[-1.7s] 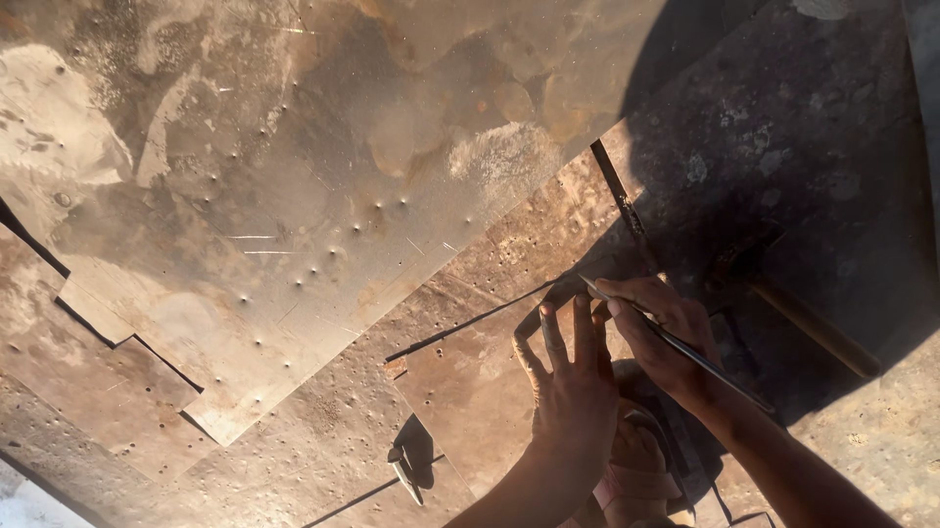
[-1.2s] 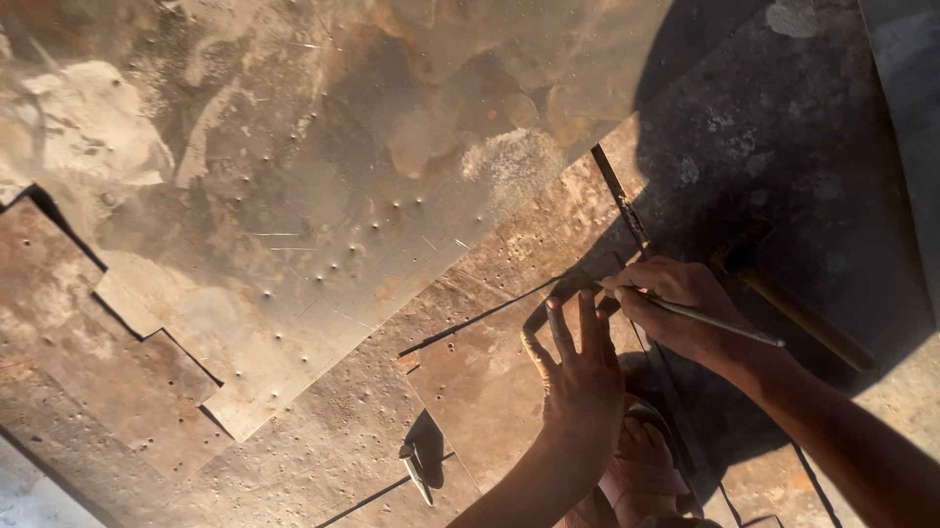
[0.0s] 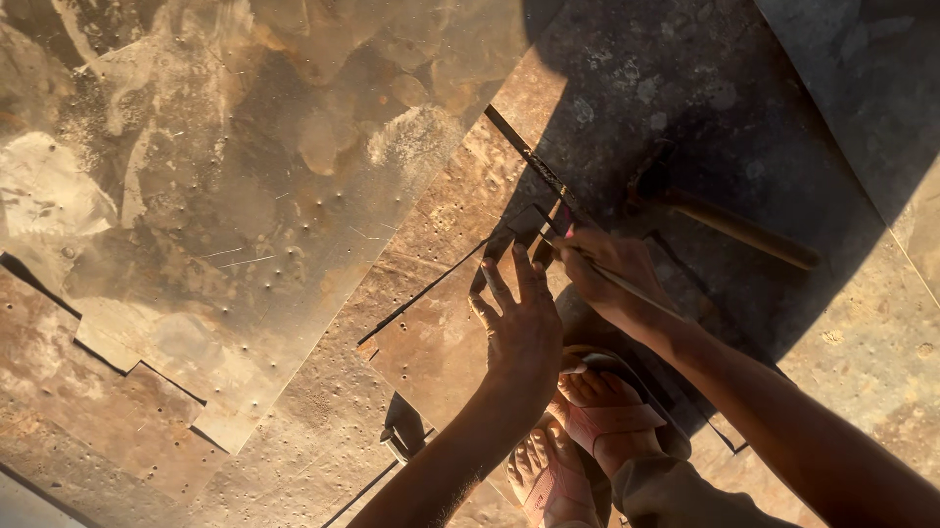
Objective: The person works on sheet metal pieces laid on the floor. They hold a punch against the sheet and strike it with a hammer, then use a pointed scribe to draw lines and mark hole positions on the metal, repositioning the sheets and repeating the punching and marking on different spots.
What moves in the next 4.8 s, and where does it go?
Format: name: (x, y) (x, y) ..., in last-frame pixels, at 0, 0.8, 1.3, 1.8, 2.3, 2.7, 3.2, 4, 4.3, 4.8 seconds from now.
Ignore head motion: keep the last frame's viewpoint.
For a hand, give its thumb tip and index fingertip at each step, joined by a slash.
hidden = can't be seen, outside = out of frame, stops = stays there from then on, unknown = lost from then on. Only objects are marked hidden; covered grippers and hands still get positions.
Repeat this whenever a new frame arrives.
pointed metal scribe: (614, 277) (636, 297) (649, 309) (623, 281) (748, 451) (645, 302) (645, 297) (692, 374) (696, 387) (702, 405)
left hand: (538, 328)/(534, 248) (591, 351)/(540, 266) (584, 345)/(536, 258) (546, 312)/(538, 249) (575, 335)/(540, 264) (552, 330)/(536, 258) (561, 330)/(537, 259) (578, 337)/(539, 262) (587, 335)/(538, 260) (534, 314)/(502, 256)
right hand: (550, 240)/(538, 234) (554, 383)/(554, 355) (577, 271)/(575, 250) (557, 240)/(546, 230) (687, 410)/(675, 391) (571, 261)/(561, 245) (565, 254)/(550, 240) (628, 328)/(615, 310) (715, 427)/(699, 408) (660, 372)/(646, 347)

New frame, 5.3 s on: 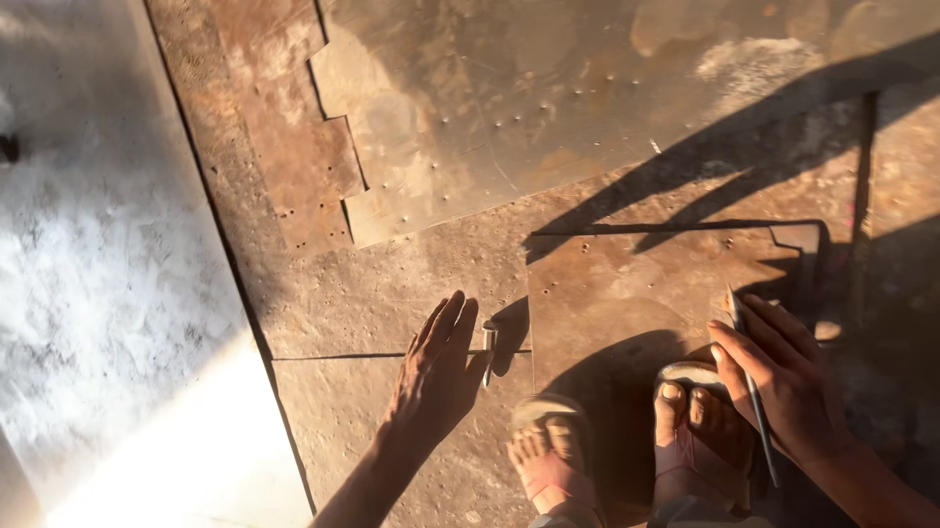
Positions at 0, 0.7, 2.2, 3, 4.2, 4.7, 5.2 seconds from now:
pointed metal scribe: (754, 389) (722, 410) outside outside hidden outside outside
brown metal template sheet with holes: (668, 411) (656, 416) (632, 413) outside outside stops
rusty gray notched metal sheet: hidden hidden (642, 442) (642, 442) (670, 445) (673, 491) (652, 453)
left hand: (485, 352)/(468, 299) (578, 297)/(583, 248) (580, 210)/(566, 184) (782, 396)/(758, 361) (540, 316)/(539, 328) (638, 207)/(634, 158) (564, 176)/(561, 136)
right hand: (723, 347)/(715, 321) (695, 379)/(695, 341) outside outside outside outside outside

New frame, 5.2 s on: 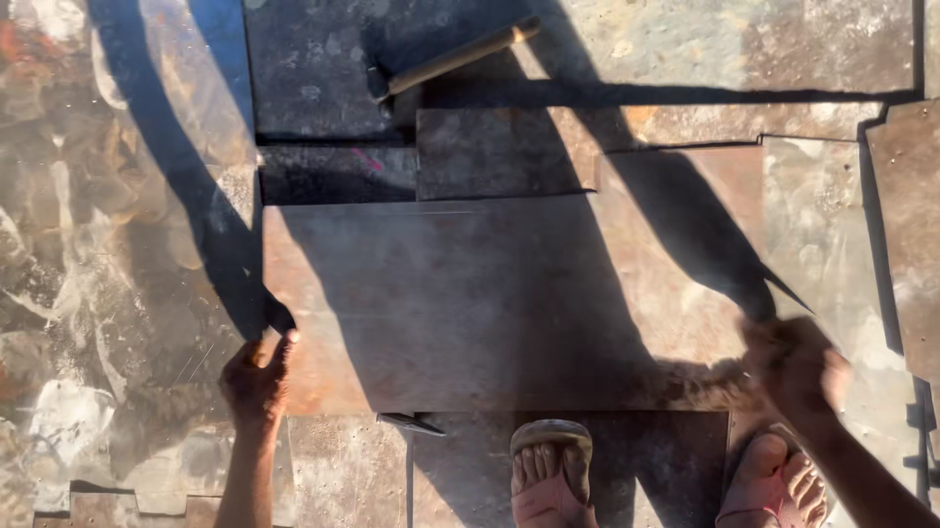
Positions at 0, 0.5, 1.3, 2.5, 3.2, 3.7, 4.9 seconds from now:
wooden-handled hammer: (445, 63) (445, 63) (612, 219) (688, 325) (590, 368) (631, 383) (550, 444)
short steel punch: (411, 424) (411, 424) (411, 424) (451, 478) (429, 380) (487, 351) (436, 392)
left hand: (300, 328)/(275, 324) (362, 222)/(335, 192) (519, 232)/(526, 241) (438, 442)/(416, 431) (429, 381)/(415, 375) (448, 349)/(446, 347) (461, 387)/(459, 379)
right hand: (799, 316)/(771, 328) (756, 358)/(761, 351) (704, 320)/(689, 262) (703, 359)/(700, 349) (607, 387)/(623, 385) (632, 408)/(639, 399) (560, 479)/(574, 484)

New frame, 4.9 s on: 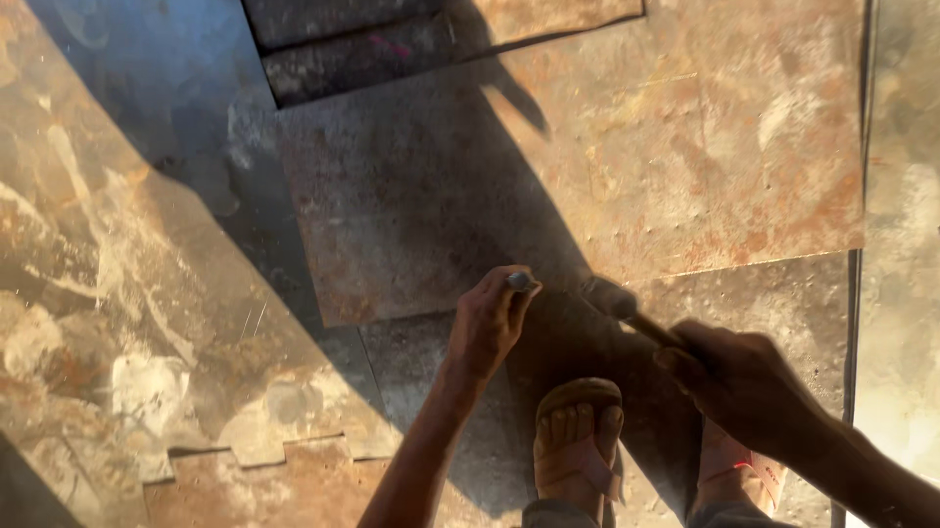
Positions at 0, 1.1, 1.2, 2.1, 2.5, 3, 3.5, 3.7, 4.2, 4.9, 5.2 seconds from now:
wooden-handled hammer: (646, 326) (730, 350) (628, 300) (656, 284) (723, 265) (758, 369) (734, 277) (765, 262) (751, 275) (814, 378) (781, 272)
short steel punch: (521, 283) (578, 256) (576, 261) (608, 253) (607, 214) (637, 239) (643, 209) (647, 208) (649, 206) (705, 232) (683, 190)
left hand: (534, 289)/(530, 280) (578, 262)/(571, 251) (577, 263)/(574, 249) (592, 255)/(593, 243) (599, 223)/(593, 213) (610, 252)/(613, 236) (632, 229)/(626, 219) (634, 231)/(628, 221) (640, 229)/(636, 221) (667, 251)/(668, 236) (667, 217)/(668, 208)
right hand: (662, 359)/(676, 363) (718, 361)/(704, 341) (641, 325)/(669, 341) (674, 317)/(682, 335) (737, 306)/(729, 321) (719, 330)/(706, 339) (747, 310)/(749, 336) (785, 304)/(770, 331) (754, 318)/(763, 326) (756, 327)/(763, 345) (789, 308)/(789, 339)

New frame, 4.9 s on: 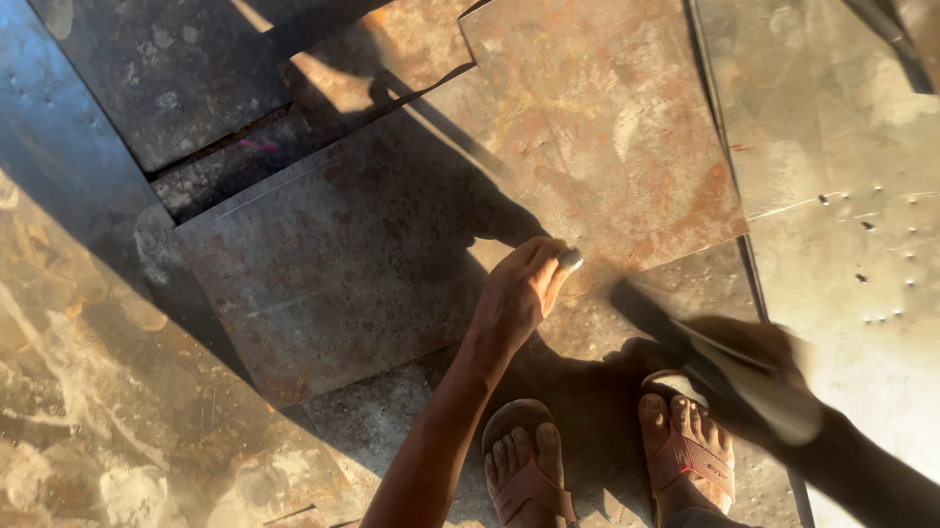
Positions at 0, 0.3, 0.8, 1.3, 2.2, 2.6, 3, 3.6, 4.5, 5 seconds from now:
wooden-handled hammer: (720, 370) (678, 267) (749, 278) (669, 266) (694, 177) (803, 148) (703, 152) (633, 185) (712, 142) (644, 168)
short steel punch: (567, 260) (534, 224) (566, 236) (501, 165) (565, 145) (497, 125) (513, 130) (477, 130) (502, 153) (458, 141)
left hand: (569, 267)/(564, 254) (561, 235)/(560, 226) (581, 245)/(578, 238) (537, 159)/(534, 147) (567, 157)/(556, 149) (522, 125)/(519, 115) (532, 148)/(521, 136) (503, 135)/(500, 125) (516, 164)/(511, 153) (480, 137)/(482, 132)
right hand: (658, 329)/(673, 342) (689, 302)/(700, 330) (751, 319)/(723, 326) (688, 308)/(696, 326) (675, 222)/(677, 239) (797, 185)/(734, 204) (712, 206)/(703, 222) (655, 222)/(671, 233) (691, 186)/(674, 188) (665, 215)/(660, 238)

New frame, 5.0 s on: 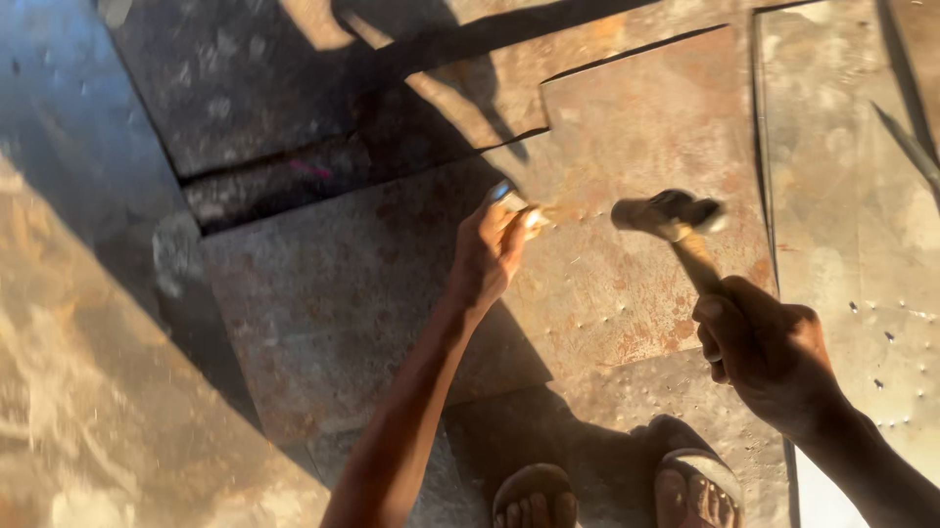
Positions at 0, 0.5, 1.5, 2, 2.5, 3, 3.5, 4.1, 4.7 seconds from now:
wooden-handled hammer: (693, 257) (651, 274) (639, 291) (623, 309) (635, 270) (622, 269) (612, 327) (557, 272) (602, 344)
short steel punch: (513, 199) (508, 210) (460, 213) (468, 228) (500, 239) (448, 222) (463, 220) (484, 240) (382, 184)
left hand: (536, 200)/(537, 195) (527, 228)/(517, 220) (484, 209)/(486, 203) (489, 237)/(480, 226) (508, 254)/(503, 238) (468, 224)/(469, 216) (480, 230)/(471, 224) (494, 251)/(488, 236) (390, 173)/(395, 166)
right hand: (710, 307)/(700, 326) (675, 316)/(670, 335) (656, 328)/(666, 350) (638, 342)/(650, 364) (656, 316)/(651, 332) (638, 312)/(654, 334) (635, 362)/(642, 381) (607, 290)/(609, 307) (617, 375)/(633, 388)

